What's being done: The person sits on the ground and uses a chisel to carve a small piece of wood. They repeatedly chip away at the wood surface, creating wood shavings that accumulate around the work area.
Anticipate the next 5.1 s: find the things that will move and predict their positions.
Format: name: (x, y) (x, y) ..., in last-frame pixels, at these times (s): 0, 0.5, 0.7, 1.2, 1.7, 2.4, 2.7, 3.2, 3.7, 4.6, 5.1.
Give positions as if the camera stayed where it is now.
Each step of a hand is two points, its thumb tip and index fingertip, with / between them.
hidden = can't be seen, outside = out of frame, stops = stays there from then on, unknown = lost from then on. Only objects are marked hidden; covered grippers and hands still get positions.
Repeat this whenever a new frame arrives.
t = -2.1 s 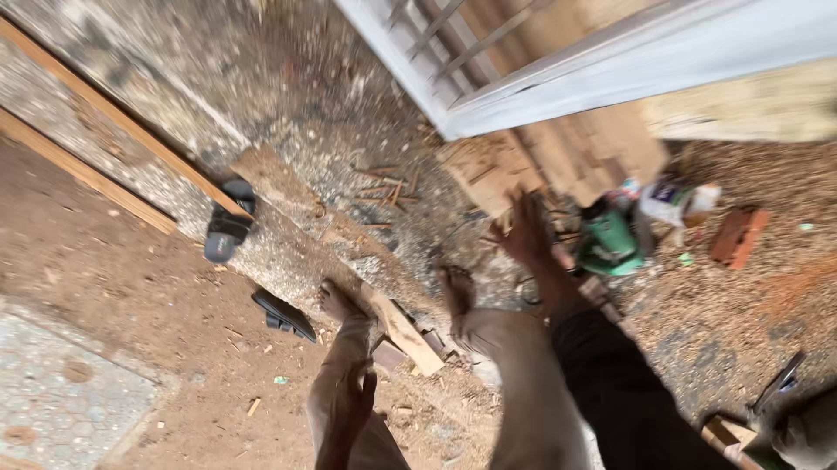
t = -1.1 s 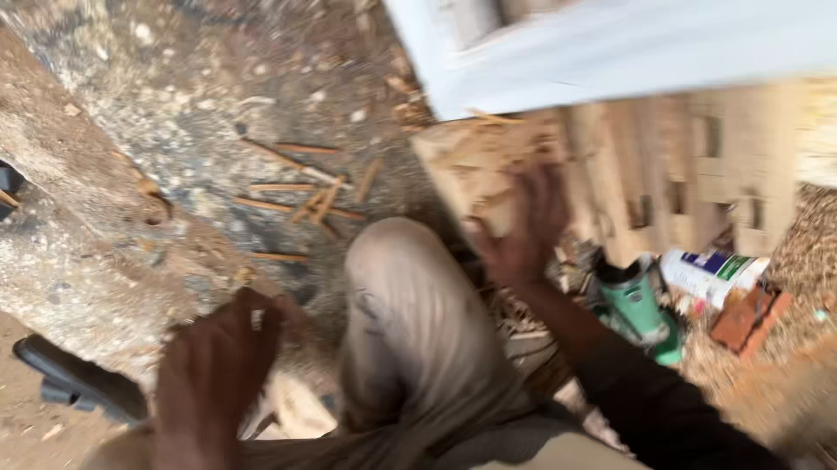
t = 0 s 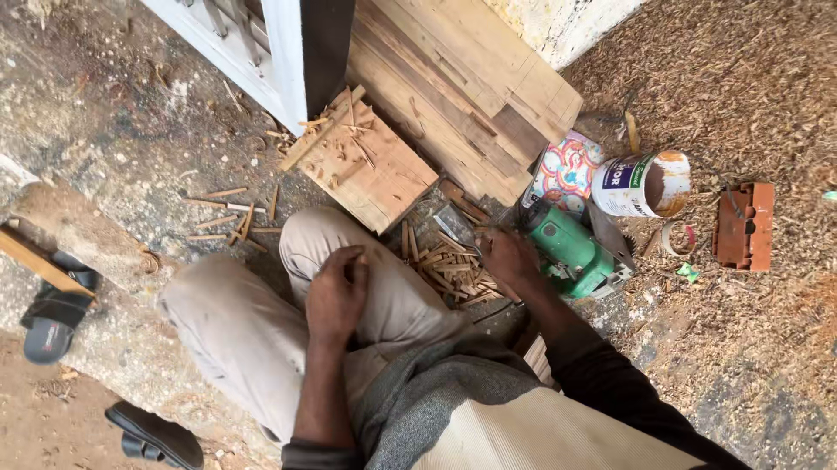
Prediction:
wide-bladed chisel with wooden handle: (472, 248) (472, 248) (472, 248) (472, 248) (472, 248) (472, 248) (472, 248) (472, 248) (472, 248) (472, 248) (436, 320)
small wooden peg: hidden hidden hidden hidden (484, 229) (395, 274) (335, 272) (335, 270) (331, 267) hidden hidden
left hand: (362, 258)/(357, 246) (351, 259)/(352, 248) (351, 259)/(352, 248) (346, 256)/(349, 246) (347, 256)/(349, 246) (421, 290)/(391, 245) (362, 271)/(321, 245) (363, 270)/(322, 248) (355, 267)/(318, 246) (286, 282)/(261, 262) (275, 316)/(255, 291)
right hand: (483, 242)/(487, 237) (495, 233)/(491, 225) (486, 237)/(484, 229) (484, 240)/(484, 229) (487, 228)/(484, 225) (397, 267)/(391, 264) (358, 189)/(350, 170) (342, 191)/(344, 186) (377, 140)/(378, 137) (386, 311)/(380, 284) (417, 312)/(427, 289)

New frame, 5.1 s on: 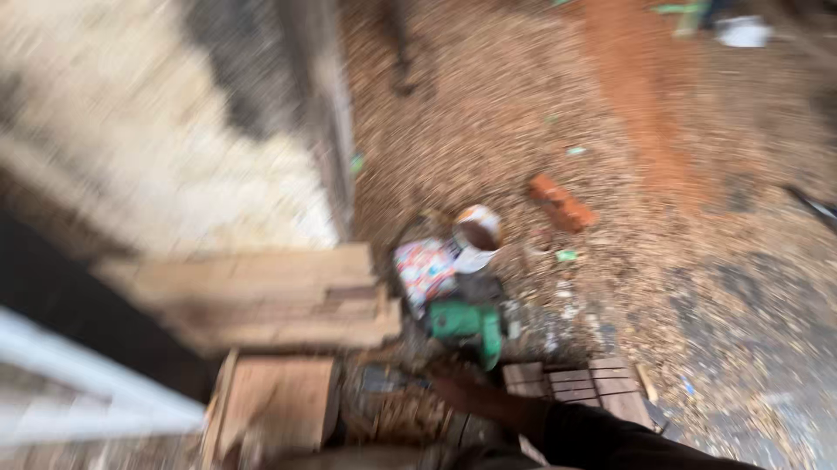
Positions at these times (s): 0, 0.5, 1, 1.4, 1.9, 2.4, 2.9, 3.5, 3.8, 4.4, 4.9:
wide-bladed chisel with wooden handle: (408, 381) (430, 364) (366, 363) (309, 346) (283, 338) (286, 337) (280, 338) (296, 329) (254, 348) (248, 331) (234, 313)
left hand: (282, 412)/(262, 390) (347, 279)/(308, 259) (349, 277)/(315, 260) (329, 278)/(317, 261) (319, 286)/(317, 267) (313, 288)/(313, 268) (314, 286)/(316, 268) (314, 288)/(314, 269) (316, 291)/(317, 269) (315, 292)/(263, 280) (316, 290)/(271, 277)
right hand: (425, 390)/(431, 365) (501, 363)/(499, 367) (468, 356)/(457, 342) (421, 330)/(417, 297) (402, 317)/(396, 286) (404, 314)/(399, 286) (400, 313)/(393, 287) (414, 314)/(407, 290) (394, 320)/(380, 294) (390, 322)/(388, 299) (383, 330)/(381, 304)

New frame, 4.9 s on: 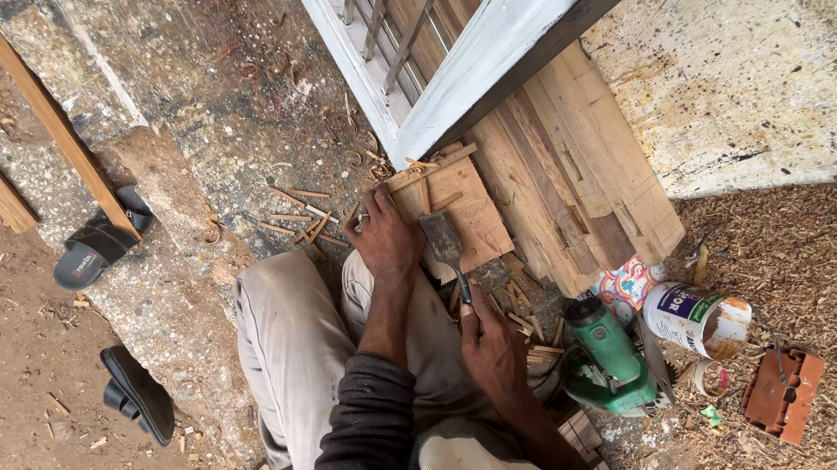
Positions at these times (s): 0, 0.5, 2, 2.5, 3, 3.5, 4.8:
wide-bladed chisel with wooden handle: (456, 268) (453, 251) (456, 237) (503, 271) (490, 273) (486, 269) (478, 265)
left hand: (409, 226)/(376, 187) (423, 209)/(379, 184) (436, 225)/(377, 192) (433, 221)/(425, 217) (433, 220)/(420, 219) (427, 225)/(424, 207) (429, 230)/(422, 205)
right hand: (467, 311)/(474, 282) (457, 286)/(470, 256) (471, 270)/(475, 242) (517, 312)/(508, 295) (508, 319)/(505, 296) (503, 311)/(506, 284) (498, 300)/(499, 272)

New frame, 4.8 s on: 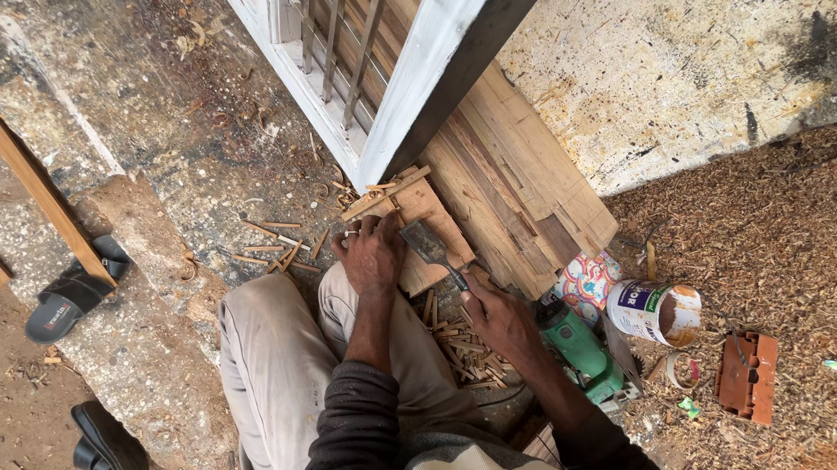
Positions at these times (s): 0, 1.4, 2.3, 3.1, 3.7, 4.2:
wide-bladed chisel with wooden handle: (446, 265) (449, 267) (448, 269) (447, 269) (441, 265) (439, 249)

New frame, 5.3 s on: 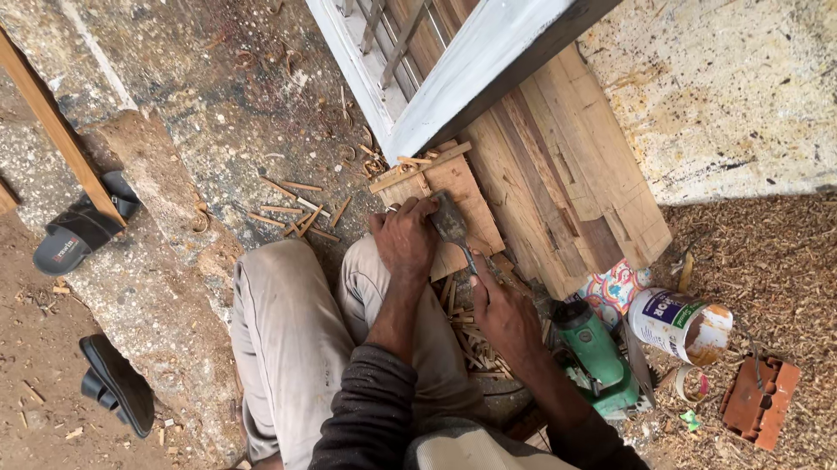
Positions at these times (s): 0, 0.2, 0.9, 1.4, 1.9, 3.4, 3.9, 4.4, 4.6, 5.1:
wide-bladed chisel with wooden handle: (464, 247) (458, 231) (494, 243) (493, 259) (492, 262) (500, 235) (491, 242) (474, 261) stops
small wooden peg: (435, 195) (431, 193) (446, 208) (451, 208) (450, 209) (446, 204) (443, 209) stops
right hand: (472, 282)/(479, 251) (470, 267)/(475, 240) (510, 277)/(504, 252) (509, 297)/(505, 272) (506, 297)/(504, 272) (510, 267)/(516, 244) (504, 276)/(509, 252) (491, 293)/(493, 264) stops

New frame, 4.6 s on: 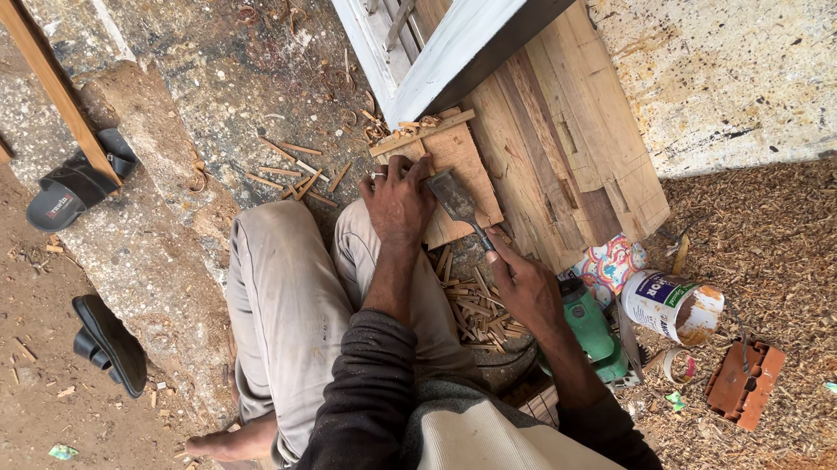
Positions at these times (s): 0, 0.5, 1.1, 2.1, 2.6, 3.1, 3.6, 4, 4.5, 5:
wide-bladed chisel with wooden handle: (475, 225) (473, 223) (470, 225) (470, 225) (468, 223) (456, 194) (496, 213) (507, 254) (504, 244) (501, 246)
left hand: (426, 183)/(426, 159) (425, 182)/(425, 160) (419, 179)/(422, 156) (413, 190)/(405, 150) (429, 170)/(370, 137) (429, 186)/(379, 145) (436, 182)/(380, 147) (431, 177)/(423, 168) (437, 180)/(423, 185) (439, 183)/(424, 176)
right hand: (491, 254)/(492, 226) (488, 255)/(492, 227) (486, 261)/(489, 233) (485, 259)/(489, 231) (480, 255)/(485, 225) (464, 224)/(471, 194) (506, 235)/(502, 217) (521, 293)/(514, 272) (516, 282)/(512, 258) (514, 283)/(512, 260)

